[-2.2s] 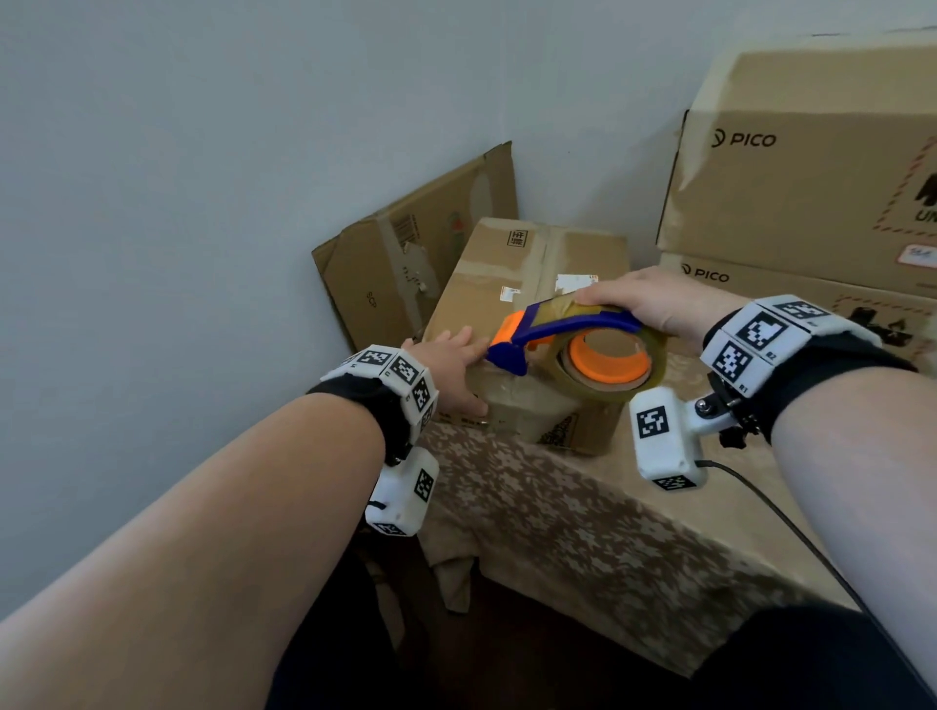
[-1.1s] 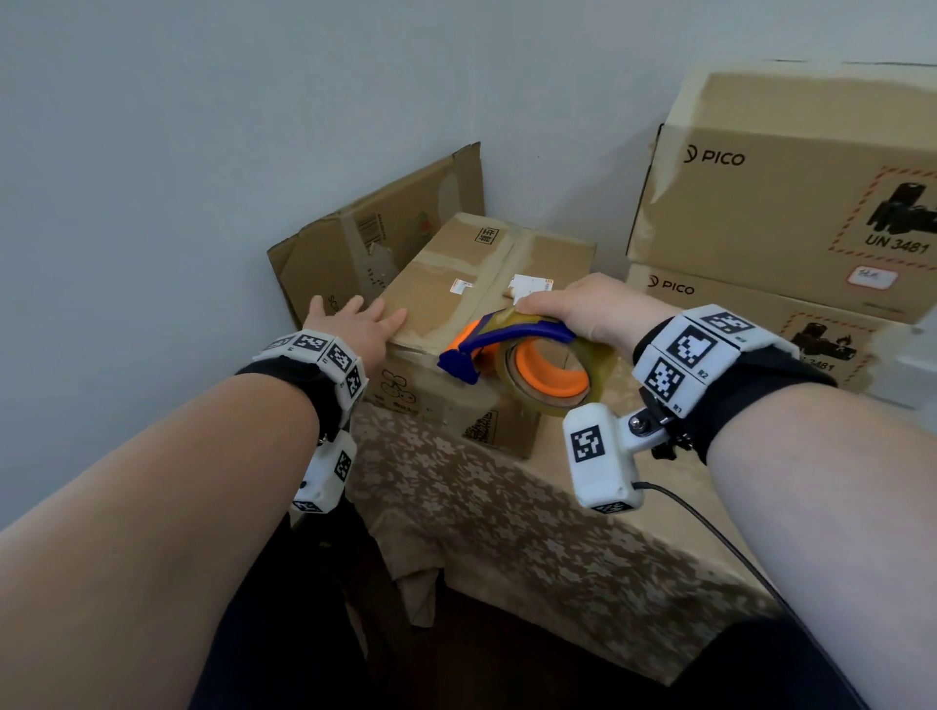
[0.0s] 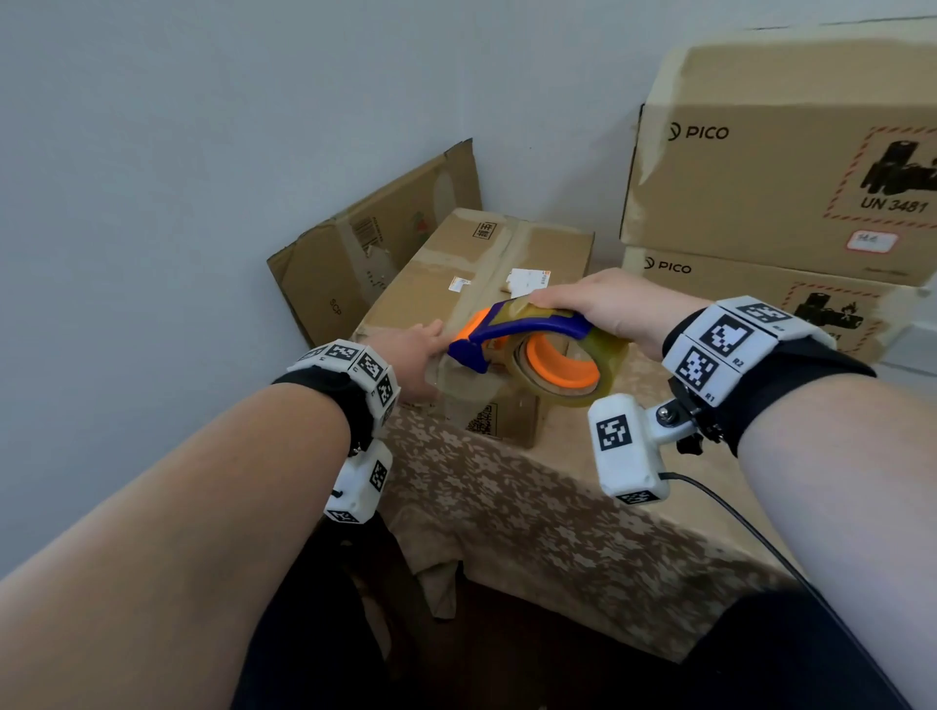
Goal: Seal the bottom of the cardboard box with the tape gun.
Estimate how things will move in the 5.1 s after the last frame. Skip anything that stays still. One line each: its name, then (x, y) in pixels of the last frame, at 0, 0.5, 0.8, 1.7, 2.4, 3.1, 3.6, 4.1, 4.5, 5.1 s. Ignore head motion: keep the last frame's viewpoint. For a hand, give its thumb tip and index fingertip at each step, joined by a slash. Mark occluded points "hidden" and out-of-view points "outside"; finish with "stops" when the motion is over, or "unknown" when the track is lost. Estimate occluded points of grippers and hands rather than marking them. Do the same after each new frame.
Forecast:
orange and blue tape gun: (537, 351) (570, 357) (569, 355) (576, 363) (645, 374) (598, 373) (634, 379) (693, 387) (662, 420) (641, 417)
brown cardboard box with white labels: (477, 307) (479, 309) (475, 308) (485, 309) (494, 310) (481, 308) (498, 308) (511, 306) stops
left hand: (445, 396)/(460, 325) (449, 402)/(464, 325) (460, 409)/(474, 329) (479, 404)/(500, 342) (487, 406)/(502, 331) (509, 397)/(528, 336) (521, 421)/(536, 342) stops
right hand: (523, 292)/(546, 322) (547, 303)/(586, 328) (544, 304)/(582, 331) (562, 309)/(598, 341) (624, 321)/(670, 349) (582, 324)/(617, 354) (629, 324)/(649, 348) (693, 330)/(681, 357) (643, 371)/(680, 400) (624, 374)/(660, 401)

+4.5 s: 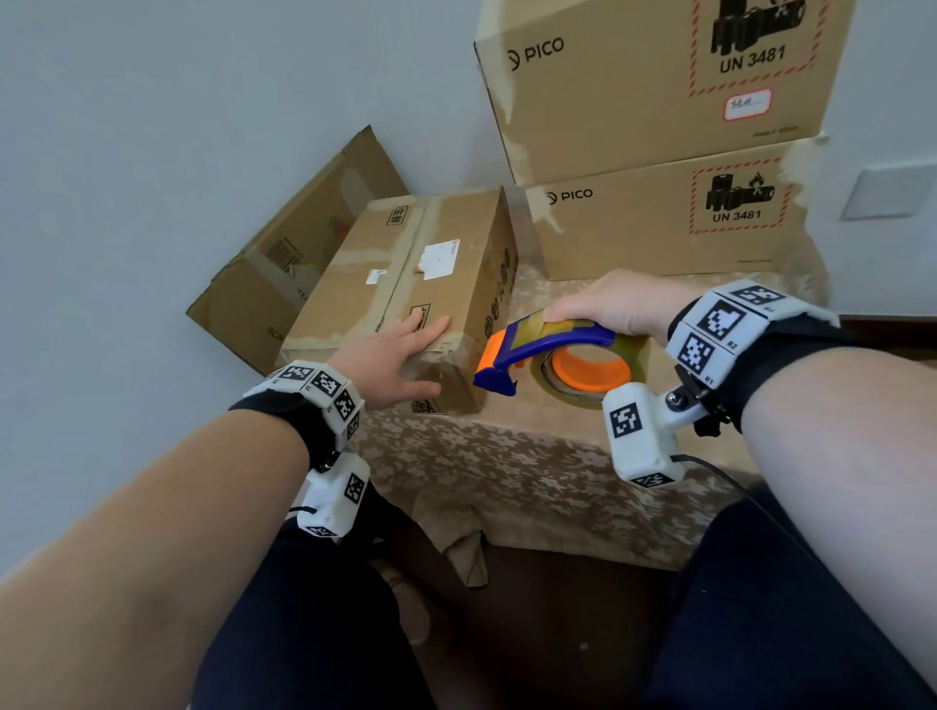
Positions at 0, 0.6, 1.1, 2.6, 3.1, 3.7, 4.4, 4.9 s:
orange and blue tape gun: (564, 357) (530, 361) (562, 370) (594, 365) (558, 354) (533, 360) (574, 329) (433, 322)
left hand: (445, 386)/(450, 310) (446, 391)/(450, 310) (458, 365)/(479, 295) (450, 389)/(467, 291) (461, 336)/(452, 286) (447, 343)/(451, 282) (453, 353)/(453, 284) (436, 387)/(451, 293)
right hand: (533, 315)/(577, 332) (518, 323)/(563, 338) (532, 320)/(560, 347) (548, 336)/(575, 352) (528, 319)/(528, 338) (514, 336)/(540, 346) (595, 359)/(622, 343) (504, 343)/(503, 294)

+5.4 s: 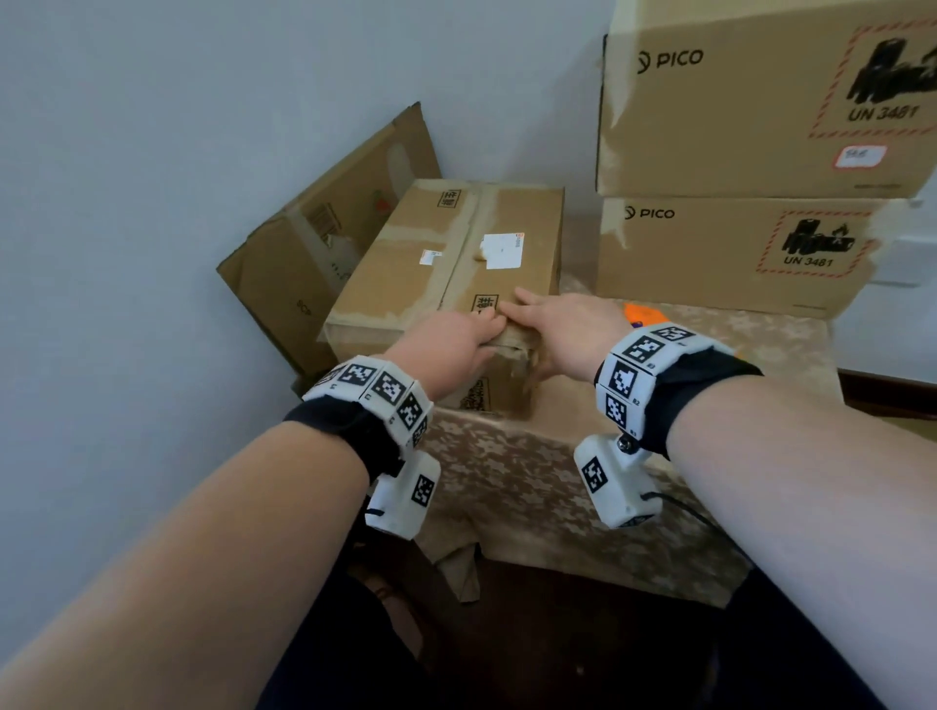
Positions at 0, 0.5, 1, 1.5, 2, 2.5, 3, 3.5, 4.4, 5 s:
brown cardboard box with white labels: (451, 281) (446, 282) (448, 283) (460, 282) (464, 283) (486, 290) stops
left hand: (496, 342)/(507, 309) (499, 359)/(503, 323) (503, 355)/(507, 323) (526, 326)/(516, 321) (492, 319)/(480, 295) (388, 334)/(406, 339) (402, 379)/(429, 307) (420, 378)/(429, 302) (425, 347)/(428, 307) (416, 367)/(422, 310)
right hand: (537, 370)/(498, 297) (514, 384)/(498, 298) (500, 366)/(501, 293) (522, 346)/(535, 309) (539, 329)/(561, 326) (474, 355)/(467, 321) (436, 346)/(450, 323) (424, 339)/(444, 319) (423, 338)/(448, 318) (424, 329)/(464, 334)

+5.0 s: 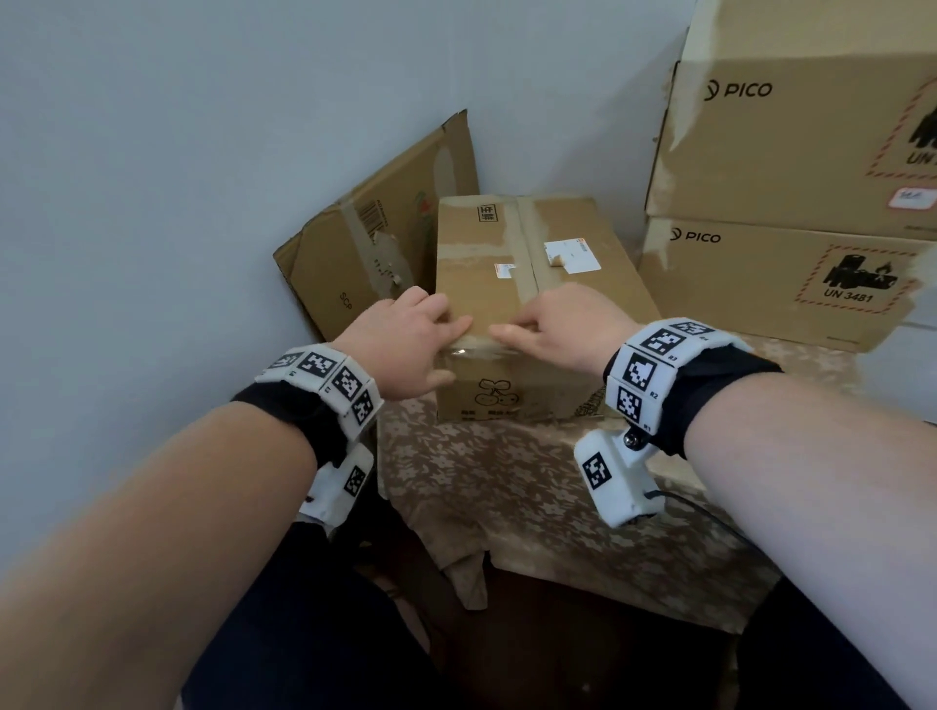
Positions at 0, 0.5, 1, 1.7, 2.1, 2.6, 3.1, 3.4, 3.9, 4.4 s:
brown cardboard box with white labels: (536, 296) (535, 294) (537, 296) (536, 297) (528, 291) (508, 292) stops
left hand: (466, 368)/(474, 312) (506, 334)/(501, 298) (511, 344)/(503, 300) (506, 372)/(509, 299) (456, 383)/(484, 290) (522, 336)/(512, 292) (537, 349)/(523, 296) stops
right hand: (482, 330)/(514, 339) (517, 332)/(507, 302) (521, 346)/(512, 311) (518, 354)/(512, 307) (522, 349)/(516, 307) (548, 333)/(552, 296) (534, 358)/(549, 299) (533, 359)/(545, 301) (551, 356)/(540, 309) (582, 356)/(557, 319)

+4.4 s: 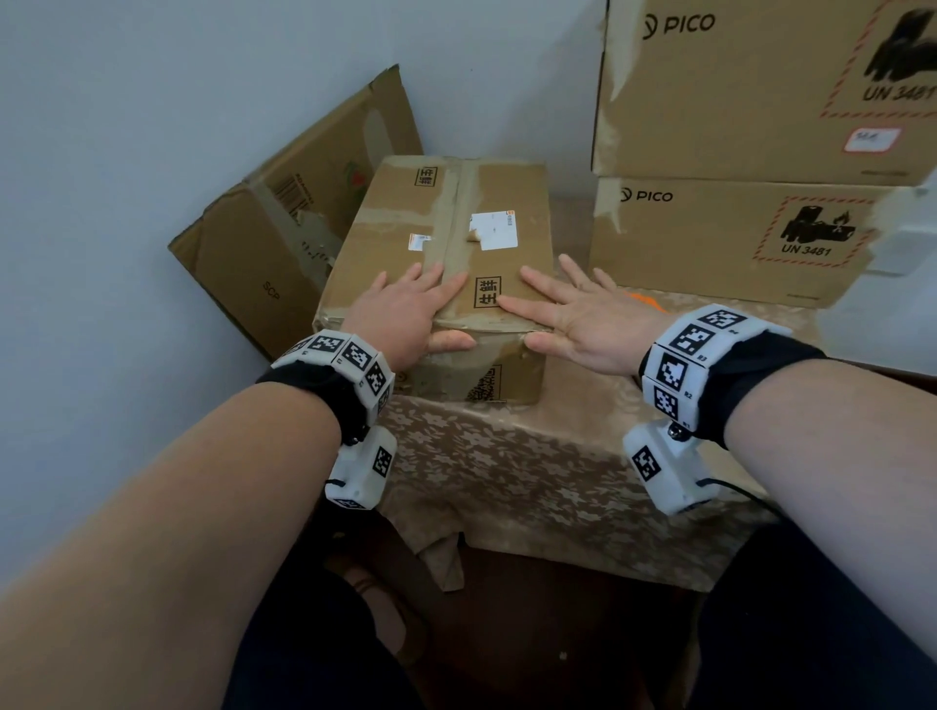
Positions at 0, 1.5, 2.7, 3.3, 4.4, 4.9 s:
brown cardboard box with white labels: (442, 271) (414, 260) (427, 267) (433, 254) (442, 191) (442, 164)
left hand: (477, 338)/(464, 269) (317, 272)/(351, 275) (334, 292)/(346, 268) (373, 308)/(372, 268) (388, 239)/(407, 199) (391, 238)/(396, 195)
right hand: (524, 338)/(497, 298) (345, 319)/(354, 261) (450, 319)/(465, 262) (491, 326)/(505, 250) (494, 248)/(499, 201) (502, 254)/(499, 200)

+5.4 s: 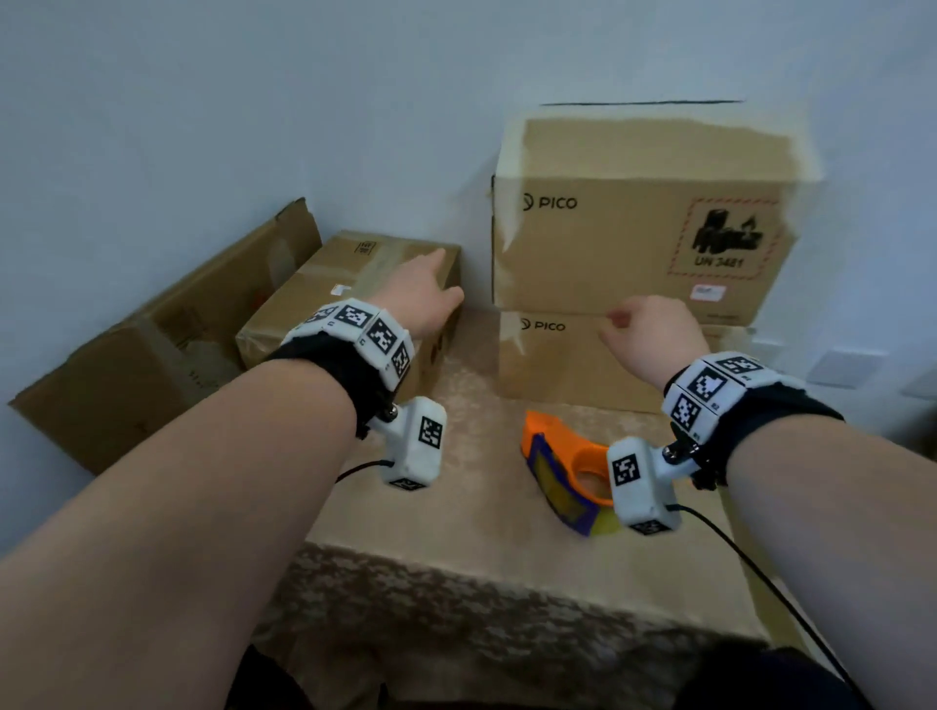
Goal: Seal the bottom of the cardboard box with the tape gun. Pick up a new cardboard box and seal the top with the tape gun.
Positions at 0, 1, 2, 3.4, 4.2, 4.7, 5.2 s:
orange and blue tape gun: (571, 474) (571, 474) (571, 474) (571, 474) (565, 472) (706, 439) (815, 369)
PICO cardboard box: (644, 220) (599, 232) (513, 281) (385, 450) (349, 459) (461, 443) (542, 450)
left hand: (455, 286)/(436, 245) (533, 177)/(501, 179) (340, 200)/(333, 228) (305, 461)/(260, 450) (407, 420)/(367, 422) (552, 393)/(501, 401) (597, 383)/(595, 353)
right hand: (605, 325)/(606, 318) (757, 201)/(800, 182) (718, 233)/(740, 244) (520, 464)/(524, 464) (587, 495)/(592, 492) (764, 435)/(748, 459) (909, 365)/(891, 393)

